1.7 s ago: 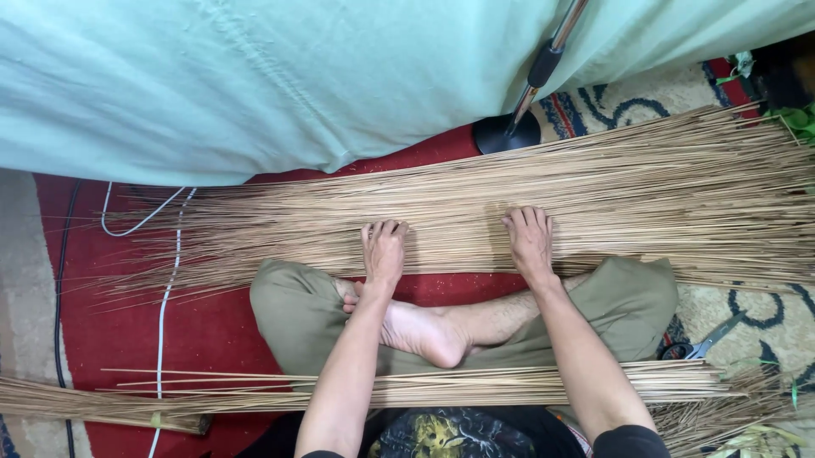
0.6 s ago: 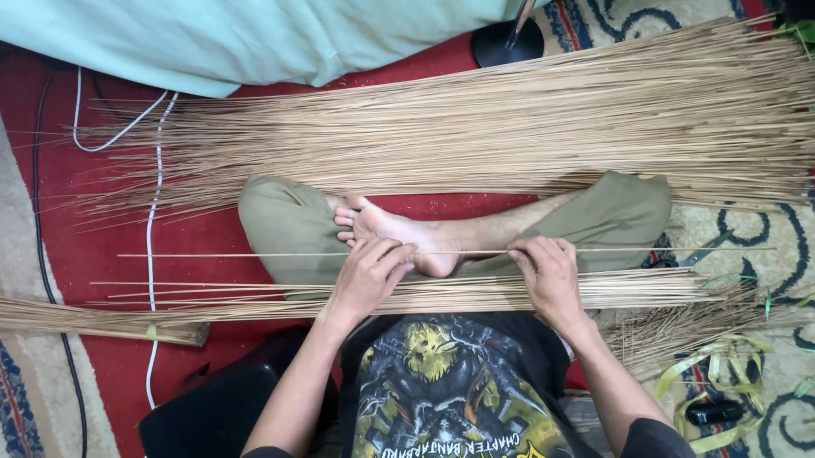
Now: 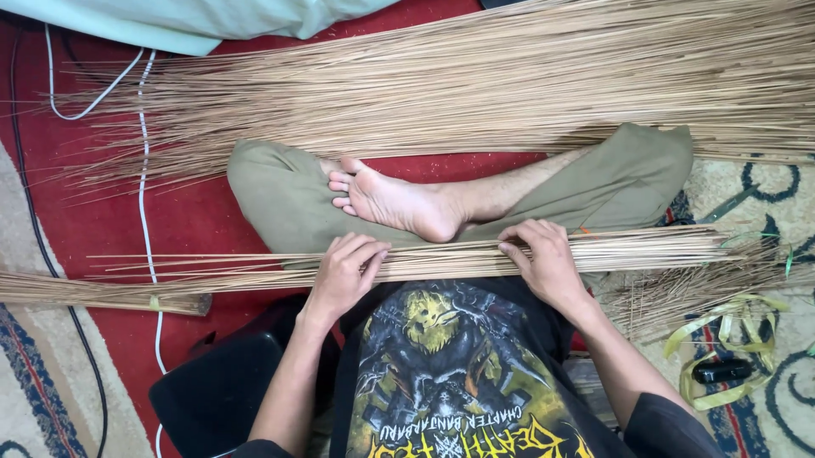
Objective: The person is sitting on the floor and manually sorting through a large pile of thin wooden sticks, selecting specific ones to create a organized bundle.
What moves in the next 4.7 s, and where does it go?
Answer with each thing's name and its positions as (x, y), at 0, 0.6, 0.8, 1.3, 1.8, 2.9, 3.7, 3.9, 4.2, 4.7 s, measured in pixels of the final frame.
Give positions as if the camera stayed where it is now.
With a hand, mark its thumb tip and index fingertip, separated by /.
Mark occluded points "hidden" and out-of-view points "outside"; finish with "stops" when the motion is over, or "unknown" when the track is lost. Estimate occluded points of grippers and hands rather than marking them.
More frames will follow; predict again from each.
thin wooden stick: hidden hidden hidden hidden hidden hidden hidden (462, 103) (459, 101) (453, 154)
left hand: (386, 252)/(391, 251) (410, 250)/(407, 248) (412, 252)/(408, 251) (418, 251)/(415, 243) (434, 185)/(436, 170) (402, 122)/(402, 121) (406, 113)/(405, 114) (406, 112)/(407, 112) (395, 114)/(398, 110) (345, 182)/(350, 175)
right hand: (499, 248)/(499, 241) (483, 252)/(487, 245) (484, 253)/(487, 249) (484, 259)/(487, 248) (488, 204)/(488, 194) (508, 104)/(509, 100) (505, 107)/(510, 99) (508, 103)/(513, 99) (526, 96)/(528, 92) (572, 134)/(571, 128)

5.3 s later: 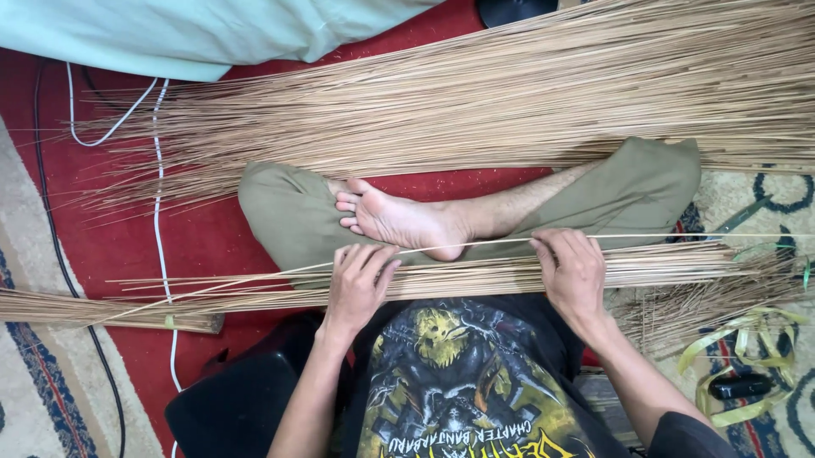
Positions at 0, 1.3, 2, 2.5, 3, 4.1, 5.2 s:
thin wooden stick: hidden hidden hidden hidden hidden (467, 142) (445, 263)
left hand: (401, 261)/(400, 250) (402, 266)/(398, 256) (417, 181)/(418, 178) (426, 129)/(428, 123) (426, 136)/(426, 136) (408, 155)/(410, 150) (461, 265)/(481, 255)
right hand: (531, 240)/(532, 236) (506, 261)/(510, 256) (504, 196)/(510, 185) (510, 116)/(508, 113) (500, 115)/(502, 115) (542, 133)/(545, 132) (475, 270)/(482, 248)

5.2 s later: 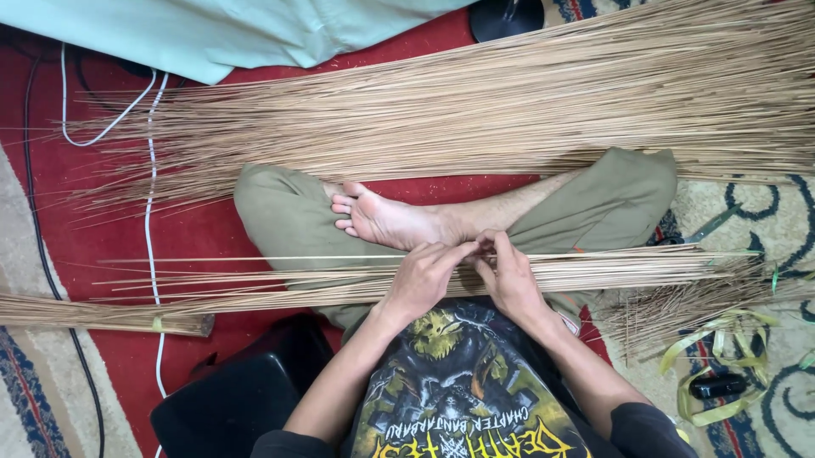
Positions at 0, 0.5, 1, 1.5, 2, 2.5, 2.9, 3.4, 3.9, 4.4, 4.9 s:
left hand: (456, 255)/(474, 246) (431, 271)/(434, 264) (408, 263)/(408, 259) (399, 261)/(397, 259) (398, 287)/(384, 255) (408, 290)/(402, 272) (411, 294)/(407, 271) (418, 177)/(414, 167) (408, 139)/(407, 135) (408, 141)/(410, 139) (410, 143)/(411, 141)
right hand: (468, 262)/(475, 241) (466, 271)/(462, 257) (475, 265)/(474, 261) (467, 263)/(469, 263) (473, 260)/(476, 247) (478, 277)/(483, 267) (481, 296)/(481, 270) (495, 191)/(496, 175) (509, 120)/(505, 116) (503, 129)/(505, 122) (505, 127)/(506, 125)

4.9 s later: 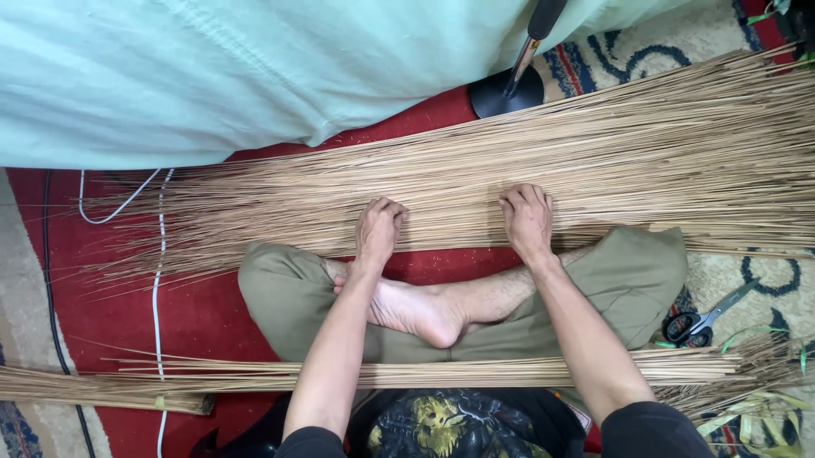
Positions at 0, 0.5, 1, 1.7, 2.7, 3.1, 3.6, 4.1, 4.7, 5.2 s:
bundle of thin wooden sticks: (436, 375) (436, 375) (436, 375) (436, 375) (427, 361) (430, 364) (439, 373) stops
thin wooden stick: hidden (459, 208) (459, 257) (460, 343) hidden hidden hidden hidden hidden hidden
left hand: (405, 217)/(406, 215) (398, 219)/(400, 216) (349, 278)/(352, 276) (395, 349)/(399, 347) (390, 363)/(391, 362) (400, 368)/(401, 361) (413, 313)/(412, 307) (413, 208)/(415, 207) (411, 202)/(410, 200) (413, 202)/(411, 200)
right hand: (500, 202)/(501, 200) (510, 202)/(509, 199) (542, 242)/(540, 237) (477, 345)/(479, 341) (473, 358)/(482, 353) (477, 365)/(482, 356) (488, 318)/(491, 310) (501, 210)/(501, 205) (501, 187)/(501, 184) (503, 186)/(504, 185)

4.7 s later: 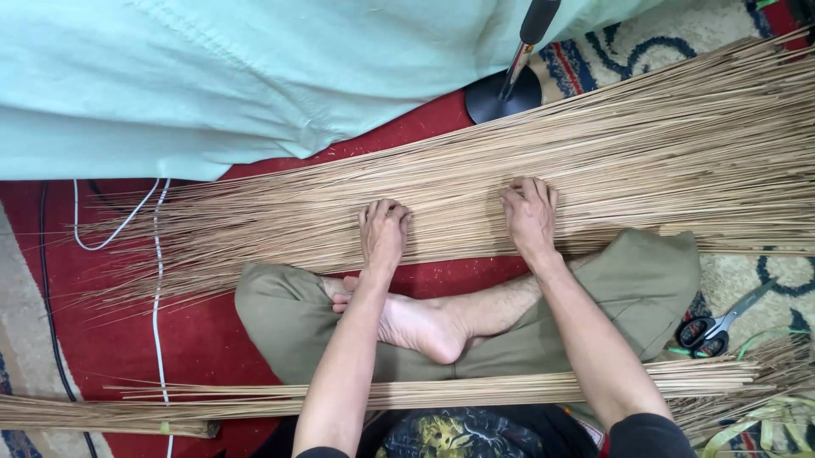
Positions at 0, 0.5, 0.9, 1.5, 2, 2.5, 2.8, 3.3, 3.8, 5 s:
bundle of thin wooden sticks: (446, 393) (446, 393) (446, 393) (446, 393) (446, 393) (446, 393) (446, 393) (439, 382) (438, 385) (443, 412)
thin wooden stick: hidden (445, 204) (443, 206) (437, 215) (415, 264) (373, 328) (370, 375) hidden hidden hidden
left hand: (409, 217)/(408, 215) (412, 217)/(409, 215) (410, 218)/(410, 216) (409, 226)/(410, 224) (372, 283)/(374, 278) (336, 334)/(332, 332) (422, 371)/(422, 367) (421, 389)/(421, 387) (423, 391)/(421, 390) (399, 258)/(400, 253)
right hand: (502, 198)/(501, 195) (504, 197)/(505, 195) (507, 196)/(507, 194) (513, 203)/(512, 203) (521, 227)/(524, 222) (515, 310)/(515, 306) (469, 365)/(466, 362) (479, 389)/(484, 383) (494, 391)/(500, 385) (502, 240)/(502, 229)

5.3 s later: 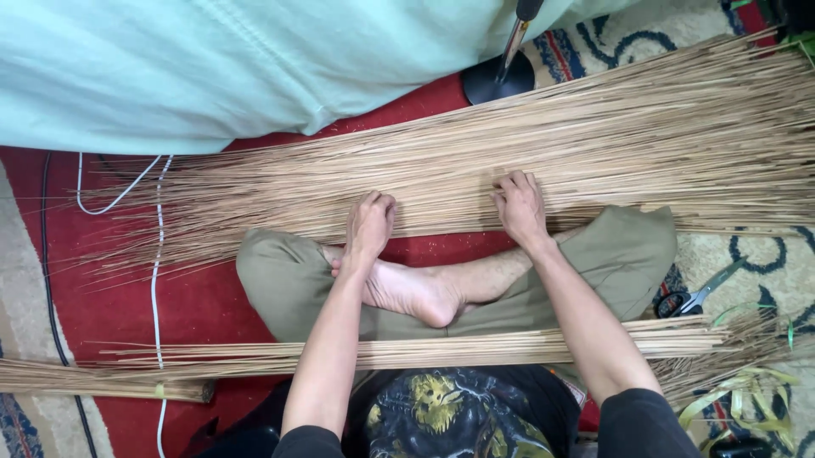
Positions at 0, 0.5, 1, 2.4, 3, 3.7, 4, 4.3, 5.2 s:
thin wooden stick: hidden hidden hidden hidden hidden hidden hidden (447, 206) (429, 318)
left hand: (394, 211)/(394, 209) (395, 214)/(396, 212) (397, 214)/(397, 212) (407, 206)/(409, 206) (401, 201)/(406, 203) (412, 237)/(415, 236) (400, 220)/(403, 210) (392, 216)/(403, 212) (423, 319)/(424, 316)
right hand: (494, 196)/(495, 188) (490, 191)/(492, 191) (491, 195)/(493, 195) (492, 193)/(494, 191) (491, 193)/(492, 192) (494, 195)/(495, 193) (496, 195)/(498, 192) (505, 202)/(506, 200) (463, 316)/(462, 313)

